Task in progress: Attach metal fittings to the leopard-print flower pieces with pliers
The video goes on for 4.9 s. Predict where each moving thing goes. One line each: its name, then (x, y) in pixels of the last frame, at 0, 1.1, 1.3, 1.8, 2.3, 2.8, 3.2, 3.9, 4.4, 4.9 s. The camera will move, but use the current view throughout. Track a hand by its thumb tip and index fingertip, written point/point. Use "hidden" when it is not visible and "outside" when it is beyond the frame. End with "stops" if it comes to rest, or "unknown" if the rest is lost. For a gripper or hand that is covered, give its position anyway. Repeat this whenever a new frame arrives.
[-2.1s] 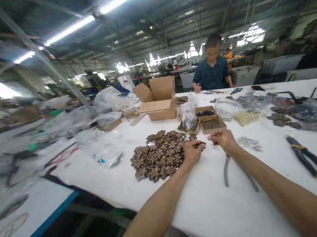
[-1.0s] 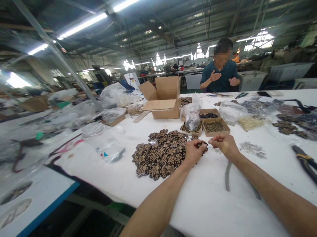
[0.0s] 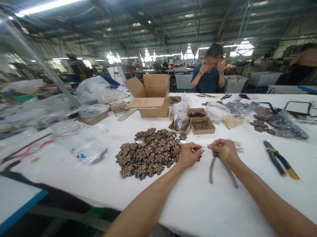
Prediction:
grey-handled pliers: (216, 159) (219, 156) (220, 153) (216, 152) (204, 161) (203, 164) stops
leopard-print flower piece: (198, 155) (193, 160) stops
small metal fitting: (207, 147) hidden hidden hidden (189, 143) stops
left hand: (204, 150)/(203, 149) (197, 148)/(196, 149) (199, 147)/(198, 148) (194, 144)/(193, 145) (189, 141)/(188, 143) (192, 143)/(191, 144) stops
right hand: (208, 146)/(213, 147) (224, 161)/(224, 156) (221, 154)/(224, 155) (218, 158)/(213, 156) (214, 176)/(205, 166) (212, 180)/(202, 170) (213, 179)/(203, 169) (214, 179)/(199, 166) (215, 178)/(196, 166) (213, 177)/(197, 164)

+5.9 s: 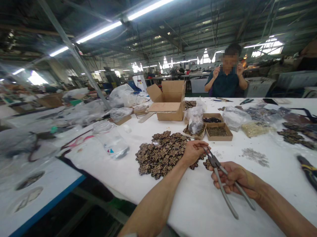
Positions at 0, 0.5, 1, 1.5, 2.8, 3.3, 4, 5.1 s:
grey-handled pliers: (220, 171) (220, 171) (220, 172) (221, 177) (242, 160) (249, 163) (236, 166) (234, 166)
small metal fitting: (207, 147) (207, 148) (207, 150) (205, 152) hidden hidden (216, 144) (217, 143)
left hand: (209, 149)/(209, 145) (209, 150)/(209, 146) (210, 153)/(210, 146) (207, 156)/(208, 151) (215, 154)/(214, 157) (218, 157)/(219, 154) (217, 144)/(216, 145) (217, 144)/(216, 143)
right hand: (229, 186)/(212, 171) (229, 185)/(211, 170) (231, 186)/(212, 171) (234, 191)/(213, 176) (250, 172)/(234, 159) (259, 177)/(241, 162) (247, 178)/(228, 164) (246, 178)/(226, 166)

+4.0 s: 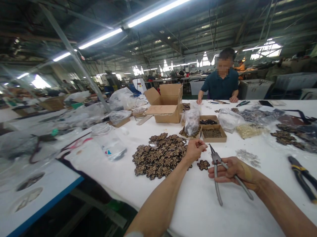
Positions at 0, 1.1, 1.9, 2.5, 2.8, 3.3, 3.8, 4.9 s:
right hand: (230, 178)/(215, 165) (229, 177)/(211, 166) (229, 177)/(211, 165) (227, 177)/(209, 164) (226, 178)/(209, 163) (224, 181)/(207, 167) stops

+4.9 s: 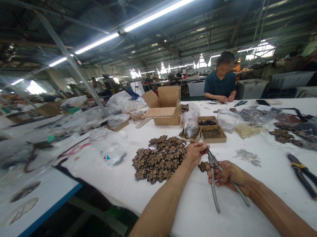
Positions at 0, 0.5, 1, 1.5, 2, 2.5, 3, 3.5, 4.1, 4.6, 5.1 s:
grey-handled pliers: (217, 170) (242, 147) (243, 149) (243, 149) (243, 150) (229, 164) (219, 176) (233, 182) (241, 175) stops
small metal fitting: (208, 147) hidden hidden hidden hidden hidden (209, 149) (215, 154) (223, 160) (223, 160) (228, 156)
left hand: (209, 145)/(207, 146) (240, 172)/(220, 147) (240, 177)/(225, 154) (237, 177)/(225, 156) (237, 176)/(225, 156) (212, 148)/(211, 144) (211, 150)/(211, 149) (208, 148)/(207, 149) (227, 159)/(222, 157) (228, 160)/(221, 157) (212, 164)/(206, 157)
right hand: (225, 182)/(210, 169) (236, 157)/(234, 146) (230, 152)/(234, 147) (228, 150)/(234, 147) (227, 150)/(233, 148) (224, 161)/(224, 159) (215, 176)/(213, 172) (226, 183)/(227, 180) (227, 159)/(226, 161) (227, 161)/(226, 164) (230, 158)/(230, 160)

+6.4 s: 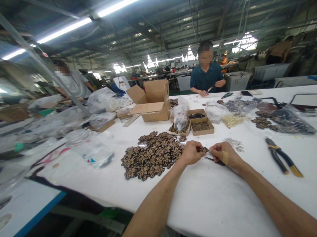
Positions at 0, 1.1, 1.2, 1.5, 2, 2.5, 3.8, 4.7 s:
left hand: (206, 154)/(204, 152) (204, 153)/(205, 154) (204, 152)/(205, 155) (204, 153)/(204, 156) (211, 156)/(211, 155) (212, 155)/(212, 154) (209, 149)/(208, 150) (207, 147)/(208, 148)
right hand: (209, 151)/(211, 154) (211, 156)/(213, 158) (211, 157)/(213, 159) (211, 158)/(213, 159) (213, 156)/(213, 158) (214, 156)/(216, 157) (211, 148)/(213, 153) (222, 142)/(223, 144)

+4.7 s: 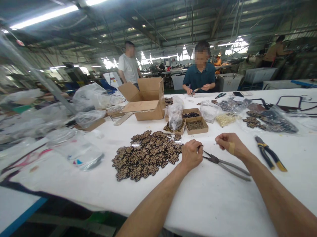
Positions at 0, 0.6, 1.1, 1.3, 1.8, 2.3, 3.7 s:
grey-handled pliers: (221, 163) (221, 163) (221, 163) (221, 163) (221, 163) (221, 163) (214, 166)
leopard-print flower piece: (199, 149) (197, 145) (197, 149) (199, 150) (198, 151) (197, 150) (191, 148)
small metal fitting: hidden hidden (221, 143) (209, 148) (205, 150) (208, 149) hidden
right hand: (215, 142)/(216, 144) (237, 148)/(237, 148) (223, 146)/(226, 148) (209, 148)/(212, 150) (207, 150)/(209, 151) (208, 150)/(210, 152) (221, 170)/(222, 159)

